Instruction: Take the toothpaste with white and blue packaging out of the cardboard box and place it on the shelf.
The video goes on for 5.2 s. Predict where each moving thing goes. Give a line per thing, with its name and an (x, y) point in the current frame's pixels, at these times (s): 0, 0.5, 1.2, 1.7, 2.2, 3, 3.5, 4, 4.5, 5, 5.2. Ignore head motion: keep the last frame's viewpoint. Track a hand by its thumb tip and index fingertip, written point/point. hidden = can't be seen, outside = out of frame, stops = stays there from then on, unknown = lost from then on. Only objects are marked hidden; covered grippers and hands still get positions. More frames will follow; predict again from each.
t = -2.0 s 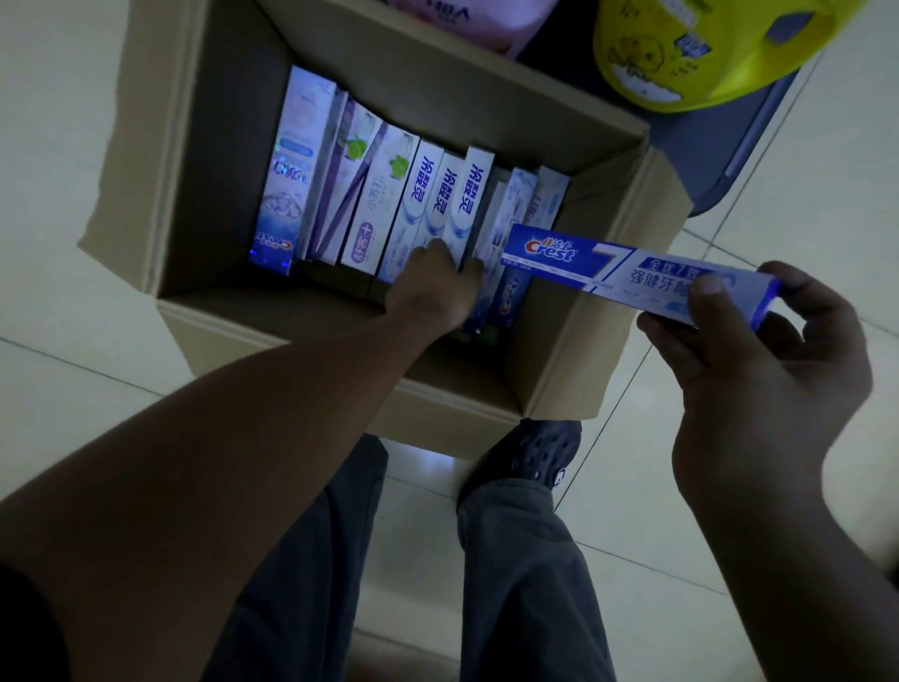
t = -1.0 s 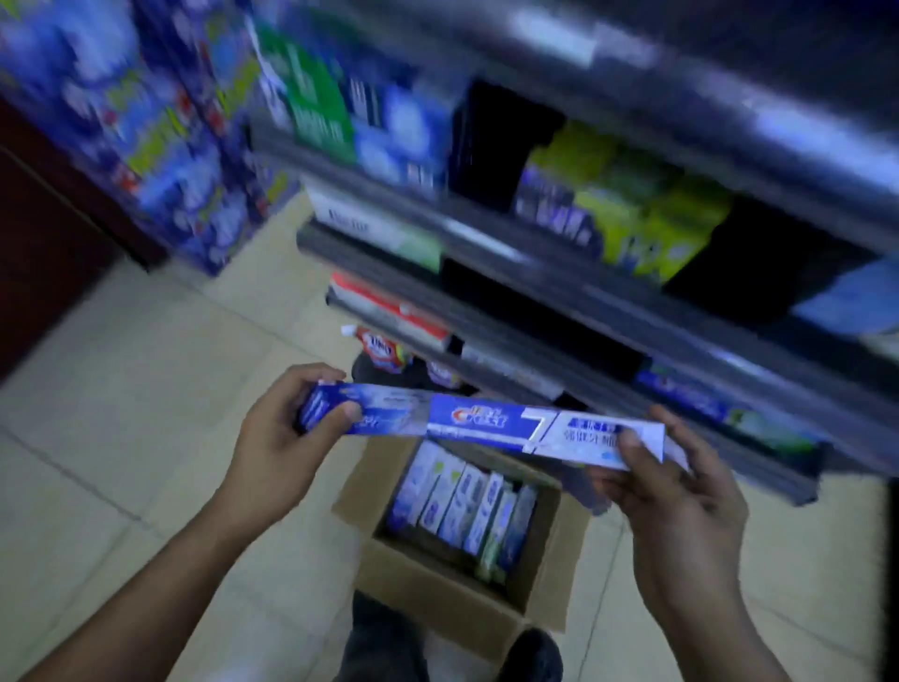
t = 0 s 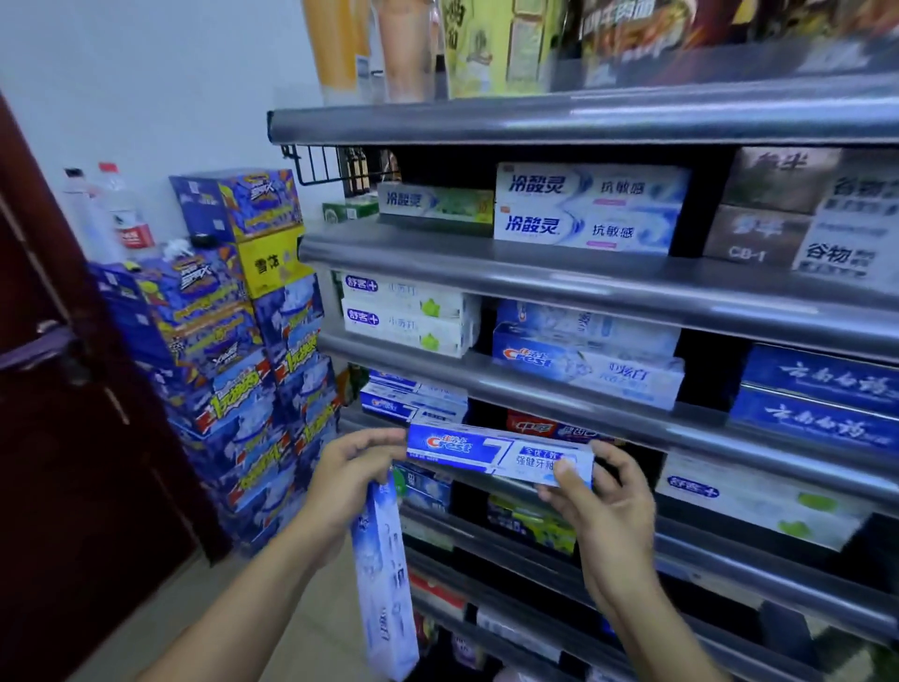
Crest 7-effect blue and white toothpaste box: (500, 456) (413, 413) (402, 390) (395, 384) stops
Crest 3D White blue toothpaste box: (384, 570) (328, 495) (332, 456) (359, 474) (379, 473) (404, 409) (402, 415) (390, 406) stops
left hand: (386, 468)/(412, 441) (343, 423)/(367, 398) (348, 398)/(360, 383) (384, 396)/(365, 395) (373, 411)/(381, 407) (361, 400)/(359, 379) (364, 407)/(364, 374) (348, 405)/(345, 386) outside outside outside
right hand: (562, 468)/(584, 450) (461, 431)/(480, 410) (449, 415)/(460, 402) (355, 432)/(384, 391) (380, 429)/(394, 403) (438, 427)/(465, 410) (438, 429)/(466, 404) (438, 434)/(461, 414) outside outside outside

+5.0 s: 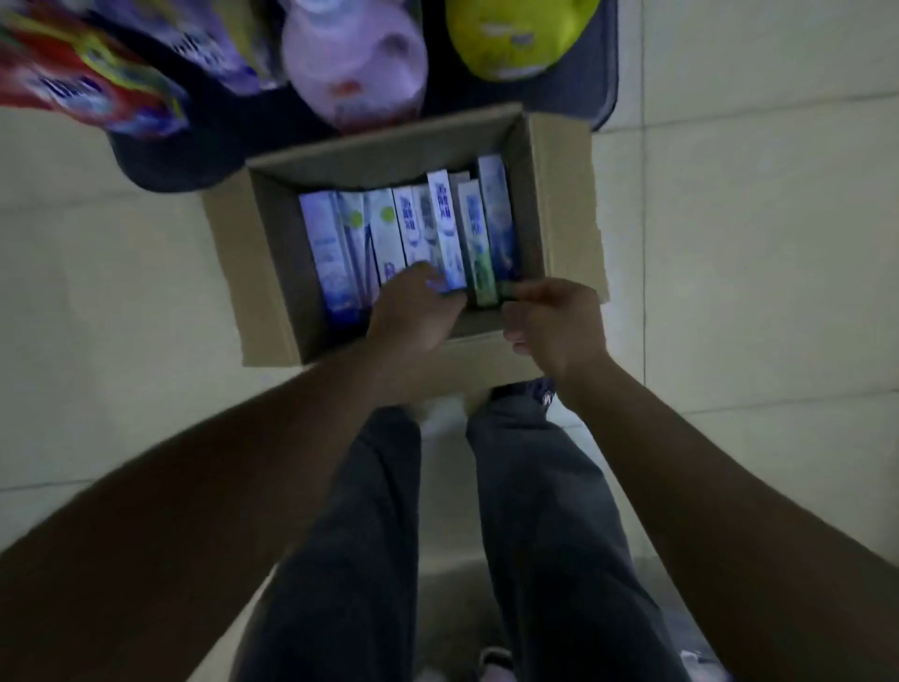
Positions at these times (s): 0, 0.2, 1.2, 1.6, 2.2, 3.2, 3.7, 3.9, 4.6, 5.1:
Crest 3D White blue toothpaste box: (497, 218) (497, 218) (497, 207) (498, 233) (535, 267) hidden hidden hidden hidden hidden
left hand: (459, 290)/(441, 285) (499, 267)/(476, 243) (505, 247)/(491, 254) (511, 263)/(513, 275) (464, 271)/(434, 262) unknown
right hand: (506, 310)/(506, 302) (513, 306)/(511, 295) (537, 307)/(533, 296) (522, 277)/(520, 270) (547, 308)/(554, 304) unknown

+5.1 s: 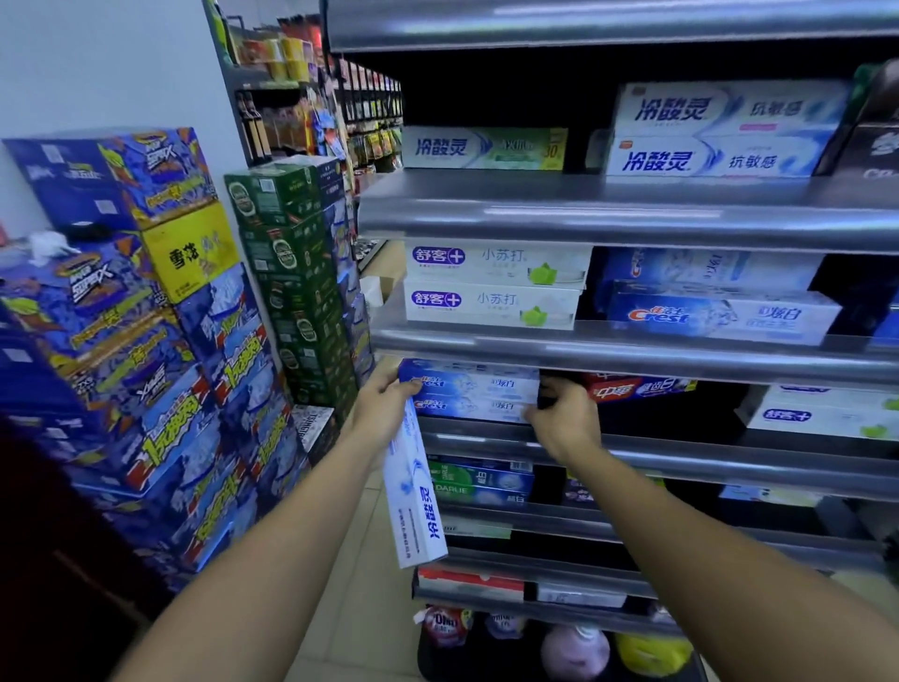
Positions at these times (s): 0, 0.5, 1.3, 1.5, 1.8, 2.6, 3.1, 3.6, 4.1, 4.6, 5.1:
Lengsuanling white and blue toothpaste box: (413, 485) (475, 483) (830, 429) (834, 428) (838, 389) (766, 140) (839, 179) hidden hidden hidden hidden
left hand: (419, 384)/(417, 372) (426, 384)/(420, 400) (810, 475)/(797, 430) (810, 463)/(820, 439) (867, 441)/(797, 419) (688, 139)/(627, 171) (755, 279)/(729, 274) outside outside outside outside
right hand: (525, 409)/(532, 387) (497, 541)/(493, 484) outside/(866, 500) outside outside (858, 156)/(862, 132) outside outside outside outside outside

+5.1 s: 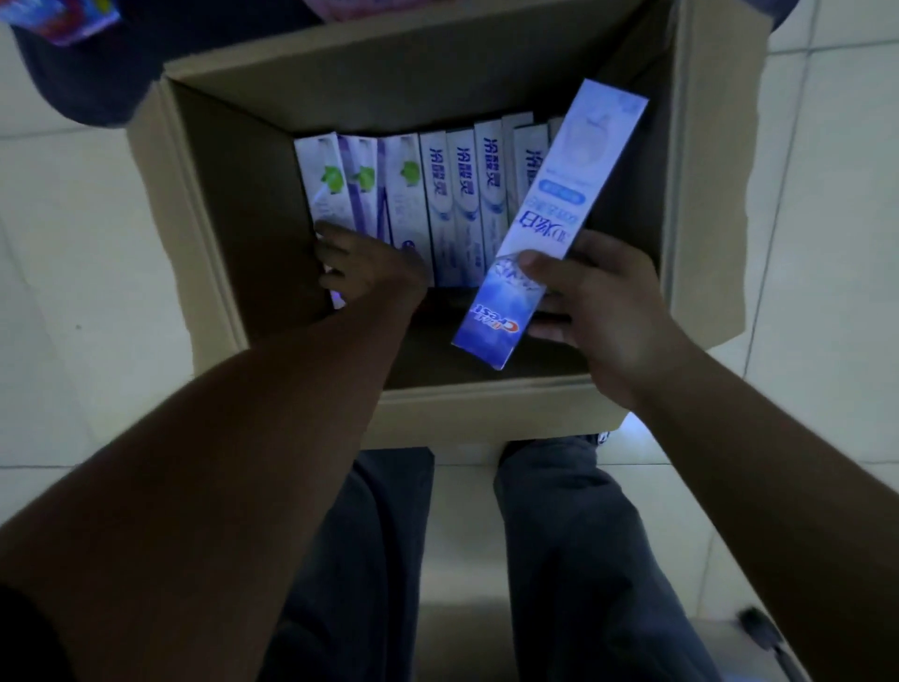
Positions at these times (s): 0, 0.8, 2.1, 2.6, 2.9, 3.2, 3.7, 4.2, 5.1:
Crest light blue toothpaste box: (551, 225) hidden hidden (423, 500) (437, 318) (440, 272) (387, 297) hidden hidden
Saky white and purple toothpaste box: (329, 211) hidden hidden hidden (718, 288) (599, 294) outside hidden hidden

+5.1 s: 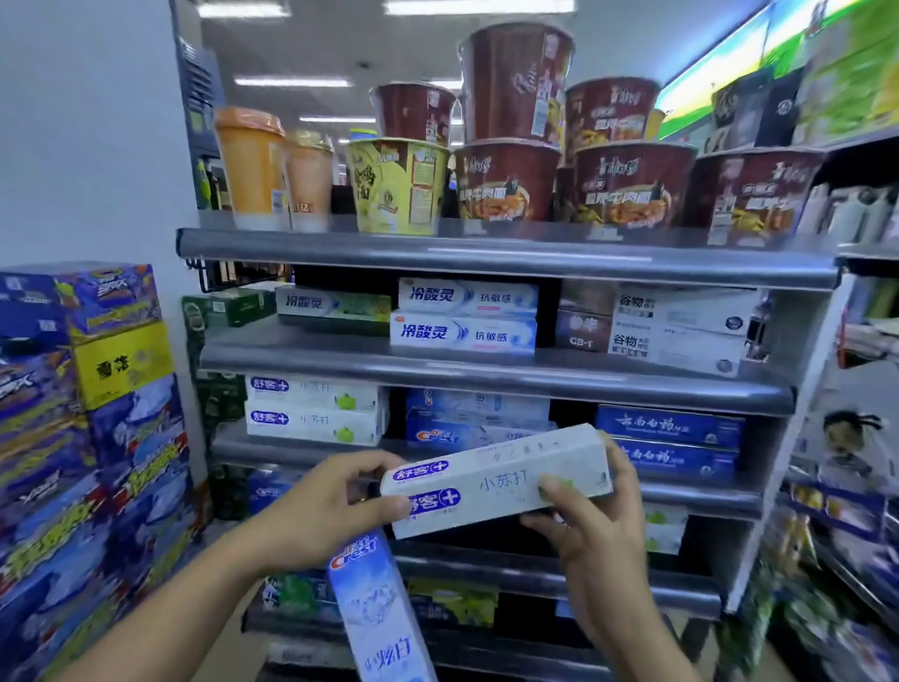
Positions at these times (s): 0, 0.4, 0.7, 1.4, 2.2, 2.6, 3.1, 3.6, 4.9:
Crest light blue toothpaste box: (379, 612) (397, 609) (491, 654) (606, 629) (514, 456) (481, 413) stops
Saky white and purple toothpaste box: (497, 481) (463, 496) (551, 552) (648, 542) (610, 517) stops
left hand: (408, 501)/(418, 484) (389, 501)/(373, 488) (475, 560)/(475, 543) (564, 549)/(560, 536) (419, 432)/(426, 432) (424, 401)/(417, 396) (430, 451)/(417, 425) outside outside
right hand: (545, 489)/(584, 438) (533, 526)/(551, 502) (602, 585)/(619, 567) (680, 562)/(675, 549) (568, 488)/(595, 451) (531, 421)/(557, 406) (543, 473)/(565, 445) outside outside

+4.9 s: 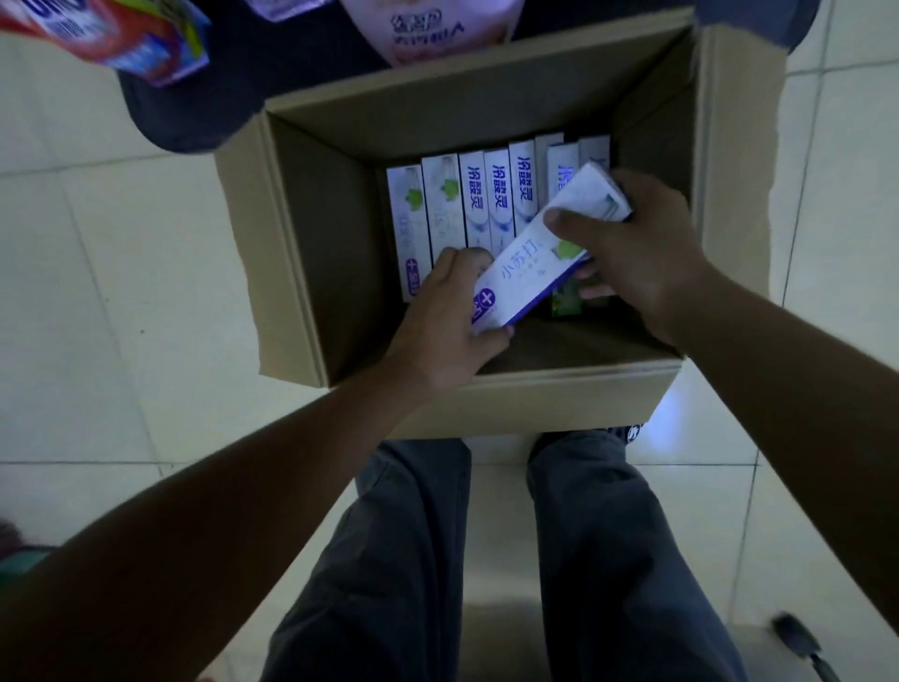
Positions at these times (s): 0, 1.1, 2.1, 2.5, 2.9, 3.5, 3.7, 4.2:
Saky white and purple toothpaste box: (541, 253) (594, 223) hidden hidden hidden hidden hidden hidden
Saky white and purple toothpaste box: (409, 232) (382, 254) hidden hidden hidden hidden hidden hidden
left hand: (511, 335)/(493, 273) (382, 267)/(355, 276) unknown
right hand: (545, 212)/(572, 193) (634, 200)/(671, 192) unknown

